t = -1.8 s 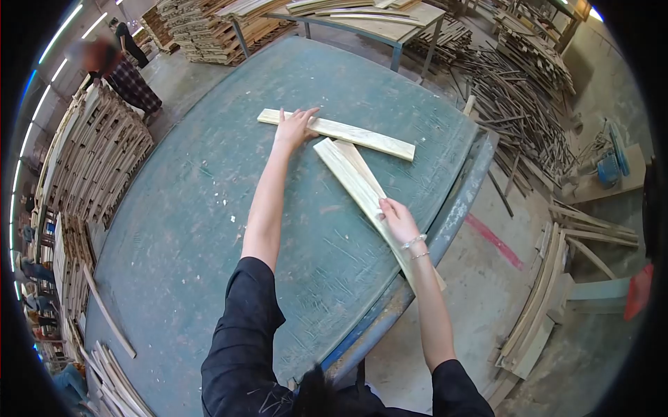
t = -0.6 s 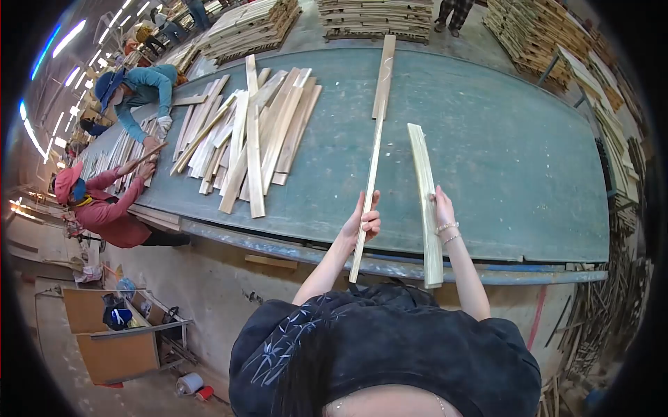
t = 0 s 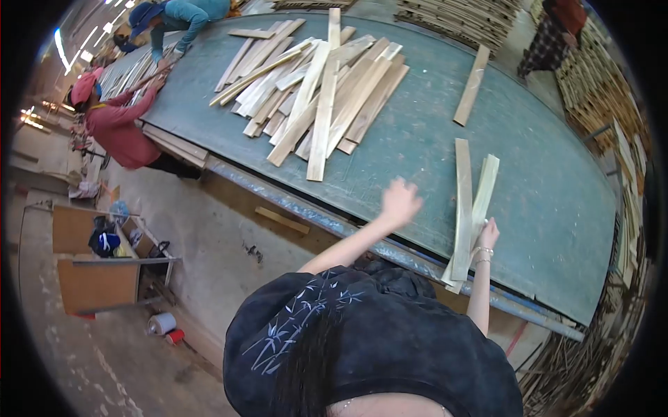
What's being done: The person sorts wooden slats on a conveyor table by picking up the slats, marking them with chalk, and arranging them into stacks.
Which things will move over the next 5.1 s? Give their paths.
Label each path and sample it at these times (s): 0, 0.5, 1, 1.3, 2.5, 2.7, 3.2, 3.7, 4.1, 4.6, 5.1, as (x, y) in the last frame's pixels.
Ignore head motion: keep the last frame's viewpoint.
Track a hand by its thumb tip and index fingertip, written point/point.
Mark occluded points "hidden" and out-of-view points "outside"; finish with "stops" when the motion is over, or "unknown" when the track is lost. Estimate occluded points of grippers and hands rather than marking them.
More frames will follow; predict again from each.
light wooden slat with small knots: (324, 120) (332, 137) (383, 172) (448, 198) (423, 193) stops
pair of light wooden slats: (358, 102) (358, 102) (358, 102) (352, 103) (385, 128) (431, 175) (440, 177) (447, 182) stops
pale wooden slat: hidden hidden hidden hidden hidden hidden (291, 82) (349, 116) (432, 177) stops
tan wooden slat: (303, 123) (303, 123) (303, 123) (303, 123) (303, 123) (303, 123) (303, 123) (303, 123) (303, 123) (296, 122) (324, 136)
left hand: (419, 201)/(410, 191) (331, 170)/(351, 170) (355, 189)/(340, 179) (327, 158)/(324, 131) (356, 160)/(355, 155) (355, 172)/(362, 166) (286, 89)/(279, 79) (317, 155)/(321, 162) (317, 161)/(310, 133) (275, 140)/(299, 150) (314, 182)/(317, 177)
right hand: (488, 218)/(482, 221) (463, 182)/(454, 184) (408, 191)/(401, 199) (430, 222)/(433, 226) (438, 217)/(437, 216) (464, 220)/(463, 217) (432, 196)/(429, 196) (409, 185)/(404, 185) (404, 189)/(397, 189) (373, 167)/(366, 170) (342, 156)/(334, 163)

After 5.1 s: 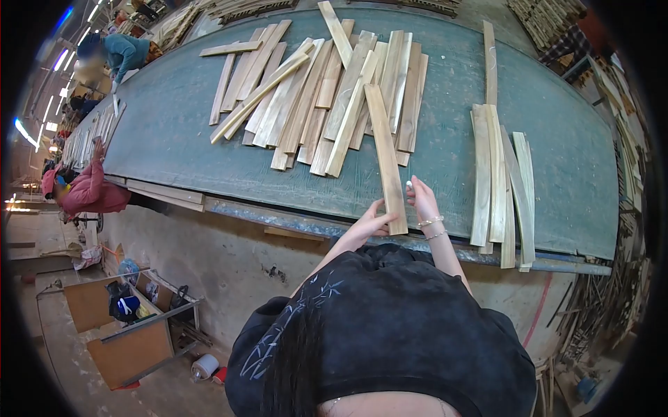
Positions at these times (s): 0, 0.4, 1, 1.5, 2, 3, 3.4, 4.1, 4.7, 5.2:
tan wooden slat: (385, 156) (387, 152) (480, 98) (469, 133) (467, 160) hidden hidden hidden hidden hidden
cream wooden slat: (353, 113) (353, 113) (357, 104) (363, 112) (385, 117) (449, 162) stops
brown wooden slat: (416, 104) (416, 104) (416, 104) (416, 104) (416, 104) (432, 92) (425, 83) (282, 84) (275, 57) (311, 34)
pile of wooden slats: (313, 99) (313, 99) (313, 99) (313, 99) (313, 99) (313, 99) (315, 87) (236, 90) (197, 97) (202, 100)
left hand: (396, 214)/(386, 203) (395, 220)/(394, 207) (340, 167)/(327, 142) (356, 156)/(367, 157) (391, 171)/(390, 172) (431, 110)/(440, 96) (414, 106)/(423, 95) (263, 99)/(270, 91) (208, 111)/(206, 93) (211, 130)/(201, 121)
right hand: (414, 176)/(405, 185) (406, 180)/(398, 192) (490, 126)/(481, 132) (479, 157)/(470, 164) (477, 189)/(466, 198) (423, 126)/(428, 131) (407, 115)/(409, 120) (250, 121)/(253, 122) (260, 69)/(265, 73) (469, 188)/(477, 184)

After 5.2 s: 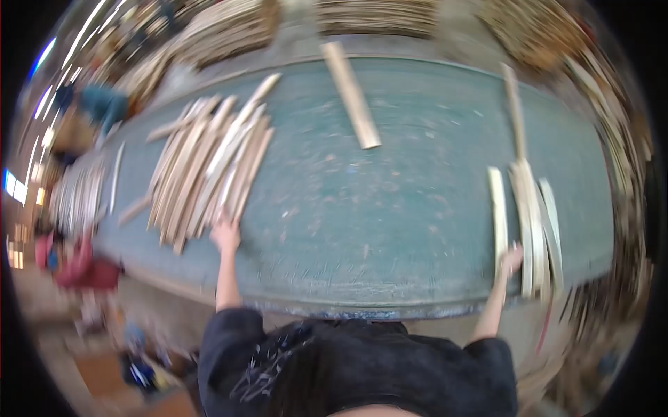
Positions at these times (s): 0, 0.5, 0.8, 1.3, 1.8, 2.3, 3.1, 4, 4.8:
cream wooden slat: (499, 224) (416, 252) (392, 264) stops
whitish wooden slat with knot: hidden (223, 170) (215, 212) (262, 243) (430, 298) (485, 263) (485, 263) hidden hidden
brown wooden slat: hidden (249, 188) (249, 188) (250, 180) (253, 195) (253, 218) (283, 194) (465, 284) (465, 284)
pinkish wooden slat: hidden hidden hidden hidden (217, 221) (217, 221) (239, 201) (226, 243) (433, 251)
left hand: (237, 218)/(221, 207) (212, 211)/(208, 212) (236, 246)/(248, 253) (229, 240)/(214, 229) (238, 244)/(252, 243) (261, 268)/(259, 274) (240, 258)/(225, 243) (230, 278)/(250, 277) (205, 234)/(190, 224)
right hand: (511, 247)/(516, 241) (440, 266)/(439, 268) (360, 252)/(355, 248) (320, 270)/(322, 272) (435, 336)/(414, 344) (377, 258)/(369, 255) (297, 254)/(306, 258) (356, 275)/(346, 272) (452, 293)/(456, 288)

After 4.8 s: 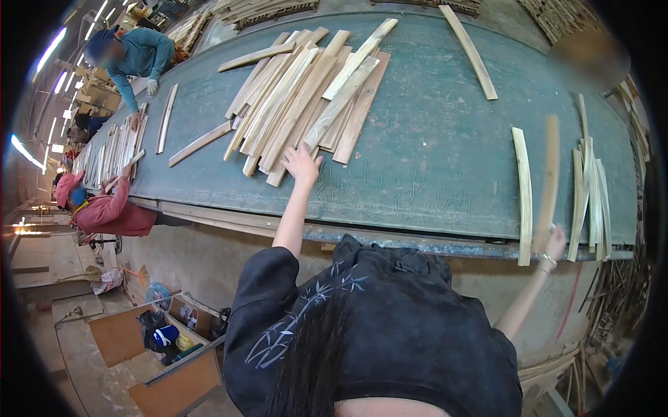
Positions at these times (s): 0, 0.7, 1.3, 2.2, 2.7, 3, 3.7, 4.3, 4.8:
greyish wooden slat: (334, 109) (430, 147) (580, 95) (531, 50) (531, 50) (531, 50) hidden hidden hidden
yellowish wooden slat: hidden (354, 98) (347, 101) (345, 111) (379, 131) (383, 131) (566, 199) stops
pale wooden slat: (359, 58) (359, 58) (359, 58) (359, 58) (359, 58) (342, 61) (356, 116) (417, 147) (577, 203)
left hand: (319, 157)/(301, 144) (408, 217)/(394, 200) (350, 150)/(335, 130) (349, 155)/(369, 165) (334, 130)/(323, 123) (328, 101)/(314, 91) (350, 151)/(366, 164) (368, 179)/(347, 163) (358, 155)/(352, 153)
right hand: (553, 225)/(552, 223) (415, 168)/(406, 174) (582, 104)/(585, 110) (398, 143)/(389, 155) (402, 163)/(390, 163) (405, 165)/(390, 162) (530, 201)/(527, 197) (435, 185)/(426, 188) (560, 219)/(559, 220)

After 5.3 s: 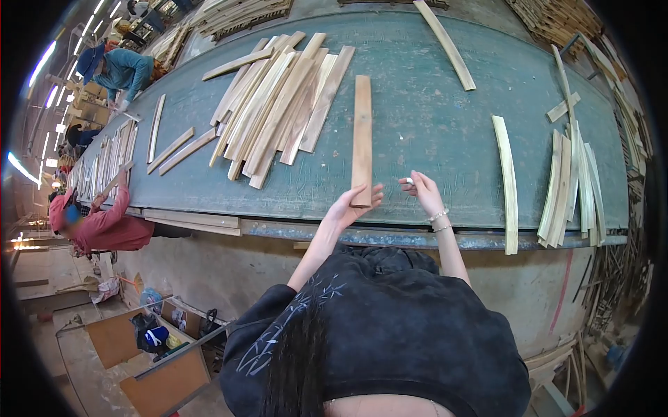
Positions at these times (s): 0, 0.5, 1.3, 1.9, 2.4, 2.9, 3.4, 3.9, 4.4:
reddish wooden slat with dark knot: (362, 141) (364, 140) (379, 103) (378, 183) (367, 176) (367, 176) (368, 189) (210, 243) (183, 299)
left hand: (358, 180)/(373, 183) (347, 183)/(377, 189) (318, 214)/(368, 227) (345, 209)/(376, 231) (348, 216)/(372, 227) (346, 209)/(363, 214) (365, 226)/(364, 221) (261, 269)/(260, 268) (240, 315)/(237, 315)
right hand: (415, 172)/(406, 180) (420, 181)/(418, 191) (421, 186)/(423, 186) (408, 147)/(412, 148) (444, 173)/(447, 176) (400, 155)/(403, 156) (397, 186)/(400, 185) (336, 218)/(343, 220) (283, 242)/(290, 245)

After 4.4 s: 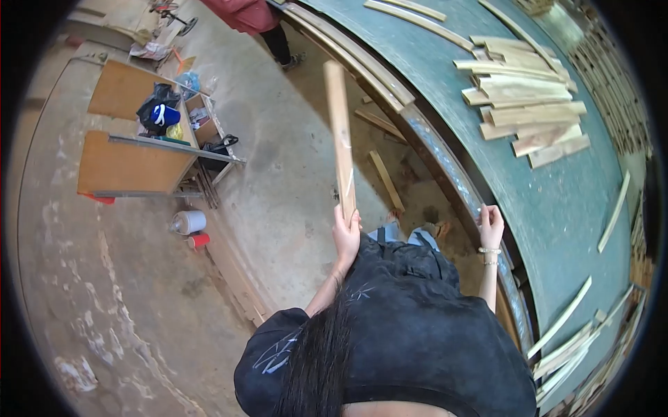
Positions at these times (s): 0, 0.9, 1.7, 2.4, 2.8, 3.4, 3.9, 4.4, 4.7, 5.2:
reddish wooden slat with dark knot: (341, 141) (431, 171) (443, 175) (363, 128) (317, 135) hidden hidden hidden hidden hidden
yellow-brown wooden slat: (506, 67) (506, 67) (506, 67) (506, 67) (506, 67) (506, 67) (505, 73) (497, 86) (515, 96) (565, 162)
left hand: (356, 212)/(350, 207) (413, 222)/(411, 214) (425, 246)/(429, 208) (353, 213)/(361, 183) (332, 170)/(319, 155) (451, 70)/(458, 53) (492, 101)/(478, 78) (502, 100)/(513, 121) (503, 124)/(515, 139) (536, 176)/(539, 198)
right hand: (484, 206)/(482, 214) (404, 144)/(406, 142) (446, 176)/(451, 176) (474, 201)/(476, 211) (469, 212)/(471, 218) (487, 216)/(488, 223) (514, 209)/(515, 216) (533, 207)/(531, 214) (542, 212)/(540, 219) (553, 226)/(550, 228)

